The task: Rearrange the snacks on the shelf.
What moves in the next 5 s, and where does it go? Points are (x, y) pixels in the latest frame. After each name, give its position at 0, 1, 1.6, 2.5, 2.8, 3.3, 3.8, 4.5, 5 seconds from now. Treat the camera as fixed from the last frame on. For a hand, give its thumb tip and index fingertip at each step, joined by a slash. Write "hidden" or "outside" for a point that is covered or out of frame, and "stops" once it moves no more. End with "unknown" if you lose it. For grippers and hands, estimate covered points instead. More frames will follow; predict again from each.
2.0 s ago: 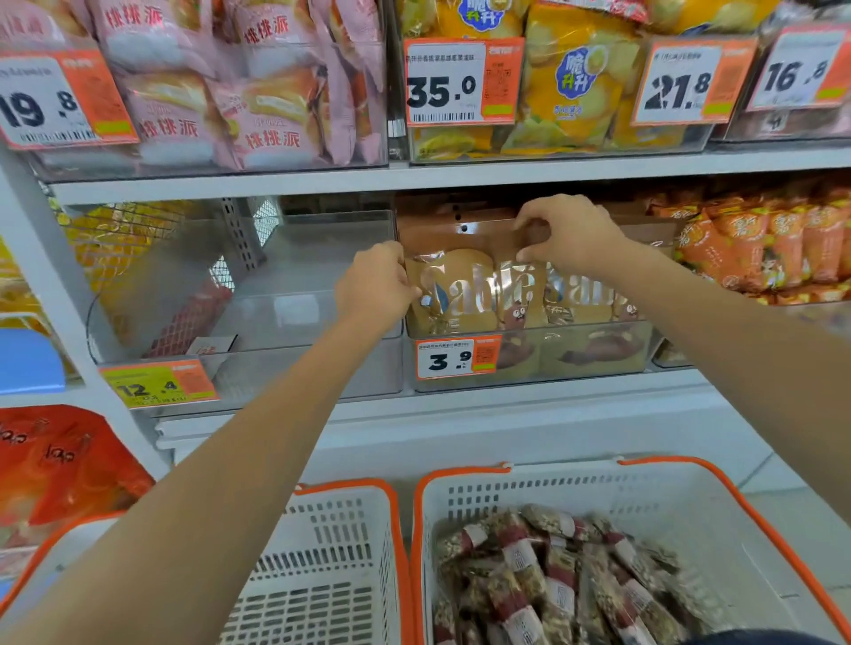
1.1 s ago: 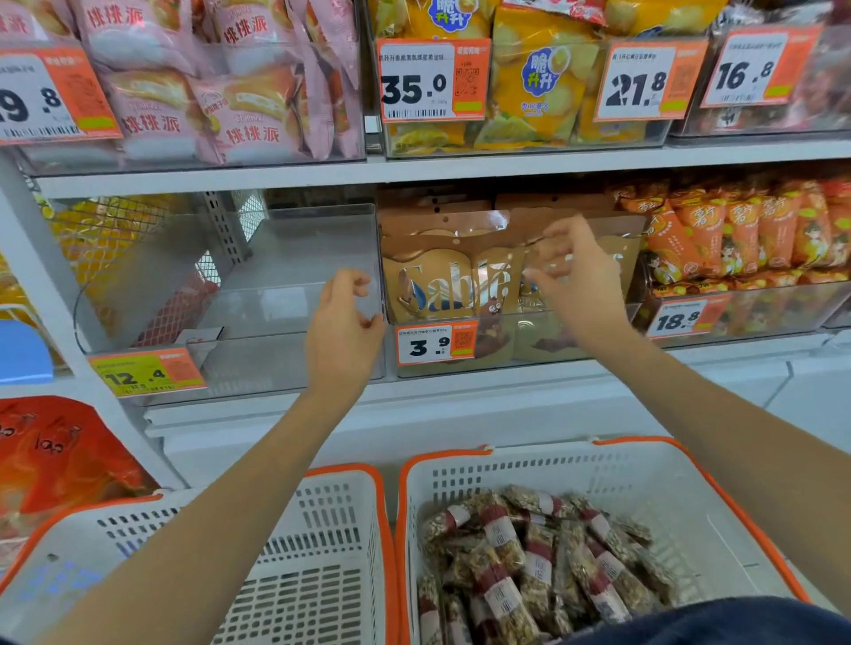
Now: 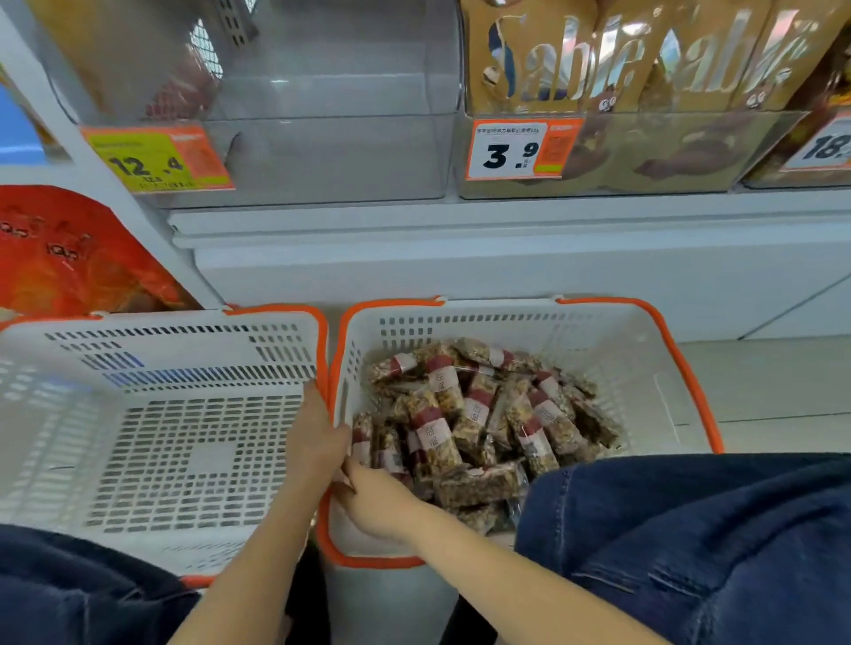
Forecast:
nut bar with maroon label: (433, 432) (375, 440) (390, 410) (330, 407) (339, 417) (305, 428) (318, 424) outside (238, 51)
nut bar with maroon label: hidden (345, 444) (317, 428) (300, 440) (309, 439) (291, 447) (307, 441) (235, 44) (253, 85)
left hand: (340, 422)/(321, 387) (342, 476)/(329, 426) (351, 436)/(302, 412) (316, 474)/(323, 396) (327, 475)/(330, 388) (315, 443)/(319, 385) (328, 477)/(321, 387) (150, 180)/(133, 139) (228, 257)/(200, 210)
right hand: (339, 480)/(335, 449) (370, 482)/(386, 445) (382, 451)/(411, 404) (359, 451)/(348, 377) (342, 484)/(345, 387) (315, 481)/(320, 384) (327, 492)/(330, 408) (256, 60)/outside (272, 91)/(253, 51)

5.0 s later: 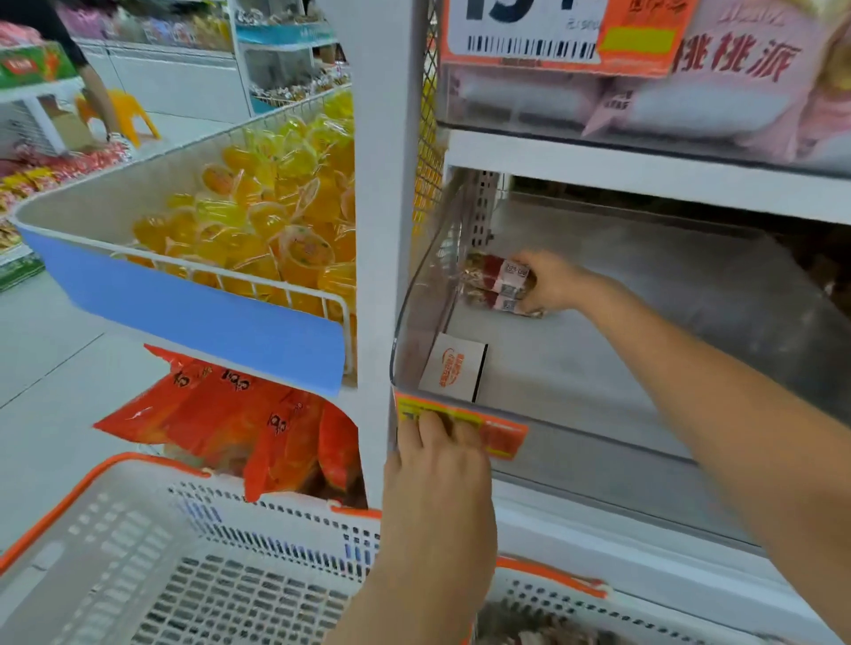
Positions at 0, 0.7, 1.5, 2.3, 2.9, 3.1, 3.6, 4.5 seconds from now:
nut bar with maroon label: hidden hidden outside outside outside outside outside (569, 301)
nut bar with maroon label: hidden hidden outside outside outside outside outside (561, 335)
left hand: (477, 552)/(463, 482) (464, 456)/(461, 418) outside outside outside outside outside (515, 543)/(488, 478)
right hand: (520, 315)/(508, 272) (515, 305)/(514, 245) outside outside outside outside outside (583, 362)/(590, 337)

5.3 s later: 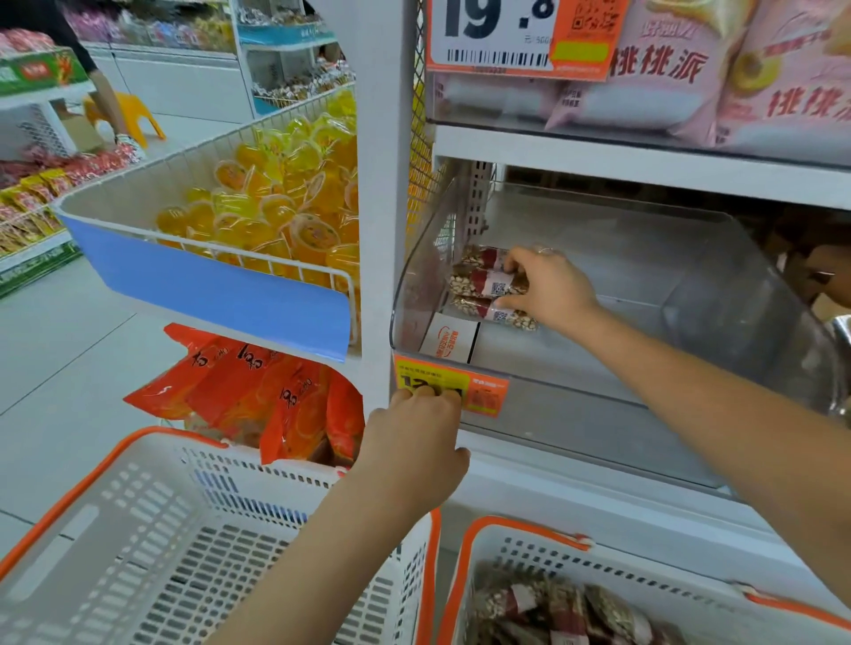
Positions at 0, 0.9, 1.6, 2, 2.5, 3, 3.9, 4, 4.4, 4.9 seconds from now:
nut bar with maroon label: (487, 283) (487, 284) (485, 280) (492, 307) stops
left hand: (470, 432)/(460, 398) (472, 438)/(465, 400) (473, 435)/(464, 398) (472, 441)/(466, 397) outside outside outside outside outside outside
right hand: (493, 305)/(506, 270) (492, 304)/(501, 273) (497, 313)/(506, 260) (537, 307)/(578, 231) outside/(571, 627) outside outside outside outside outside

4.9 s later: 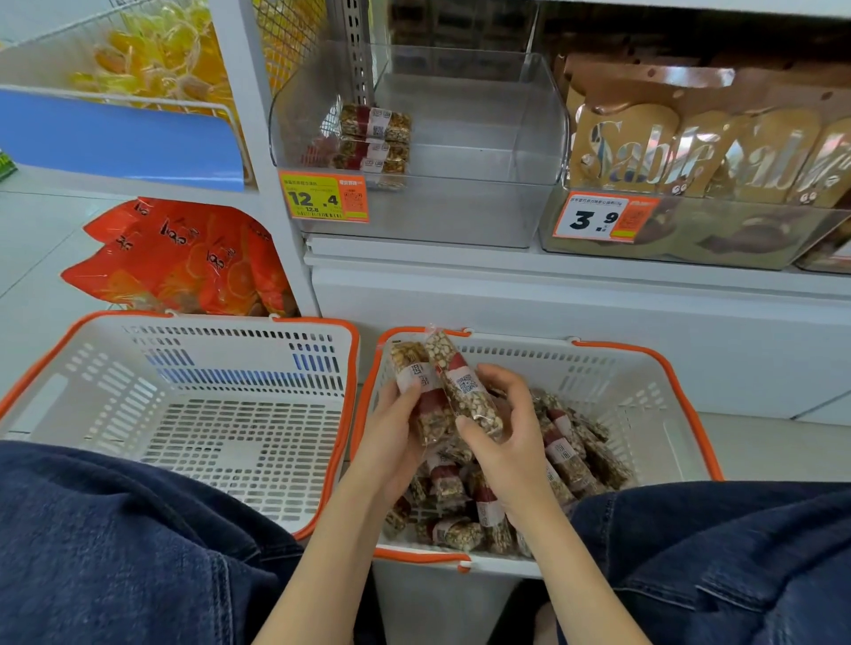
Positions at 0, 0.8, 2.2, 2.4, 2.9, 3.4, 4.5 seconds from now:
nut bar with maroon label: (370, 154) (370, 154) (373, 153) (380, 142) (375, 126) (368, 131) (368, 131)
nut bar with maroon label: (464, 386) (475, 354) (450, 144) (442, 159) (374, 155) (375, 148) (364, 154)
nut bar with maroon label: (422, 391) (418, 384) (439, 174) (431, 189) (369, 181) stops
left hand: (419, 374)/(432, 359) (408, 377)/(415, 348) (358, 153)/(364, 142) (357, 140)/(362, 135) (339, 126)/(360, 111) (331, 156)/(349, 166) (393, 244)/(406, 226)
right hand: (456, 417)/(472, 368) (487, 407)/(483, 330) (450, 188)/(456, 165) (448, 202)/(451, 179) (380, 187)/(387, 144) (385, 179)/(402, 160) (483, 256)/(488, 233)

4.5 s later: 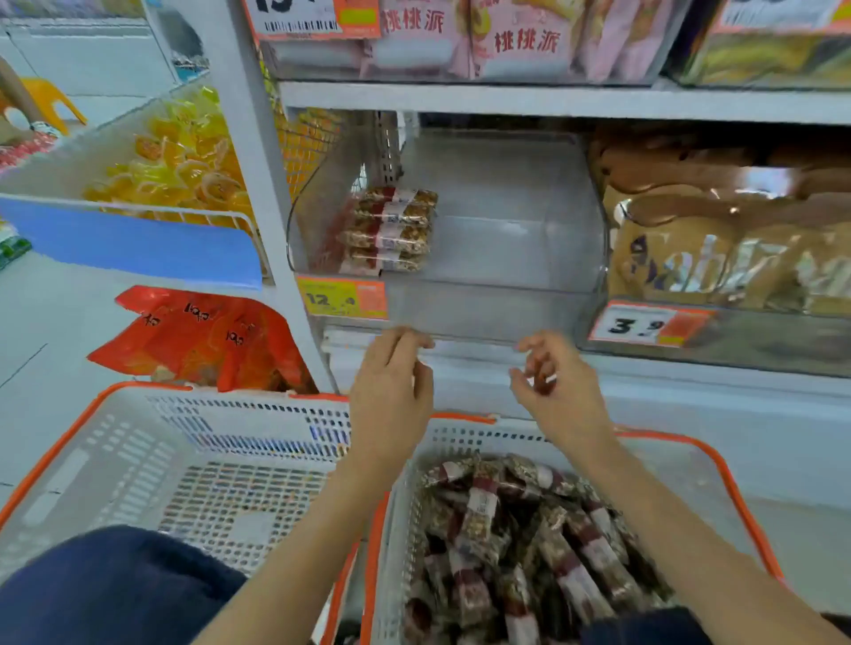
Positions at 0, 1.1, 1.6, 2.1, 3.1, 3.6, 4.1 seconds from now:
nut bar with maroon label: hidden (506, 590) (509, 570) (492, 563) (477, 574) (430, 200) (378, 261)
nut bar with maroon label: hidden (460, 562) (451, 564) (455, 574) (442, 618) (425, 234) (377, 279)
left hand: (411, 361)/(427, 342) (463, 600)/(463, 587) (452, 580)/(451, 557) (456, 592)/(459, 547) outside/(463, 548) (372, 374)/(353, 324) (372, 360)/(382, 316)
right hand: (511, 369)/(516, 350) (512, 568)/(496, 552) (481, 606)/(499, 536) (465, 609)/(469, 520) outside/(465, 554) (457, 260)/(469, 232) (401, 268)/(396, 252)

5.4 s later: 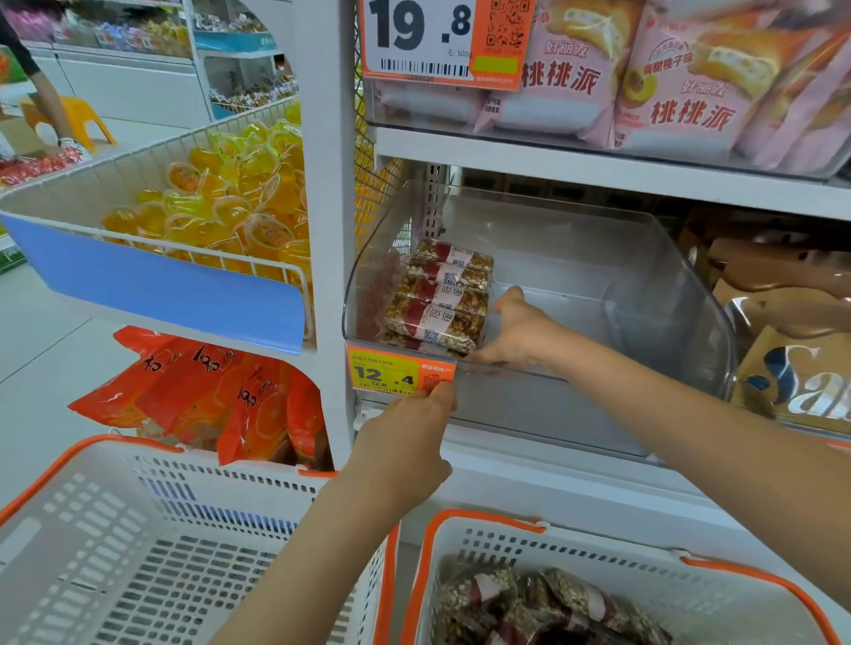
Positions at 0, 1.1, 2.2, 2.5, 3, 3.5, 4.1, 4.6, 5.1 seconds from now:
nut bar with maroon label: hidden outside outside (657, 483) (413, 311) (417, 318) (435, 323) (435, 323) hidden
nut bar with maroon label: hidden outside outside (611, 517) (410, 334) hidden hidden hidden hidden
left hand: (448, 450)/(456, 396) outside outside (546, 618)/(532, 508) (419, 449)/(429, 387) (415, 431)/(428, 391) (423, 429)/(429, 390) outside outside
right hand: (455, 349)/(492, 302) outside outside (614, 542)/(637, 492) (430, 348)/(448, 326) (429, 352)/(411, 338) (482, 363)/(488, 363) outside/(624, 625) outside

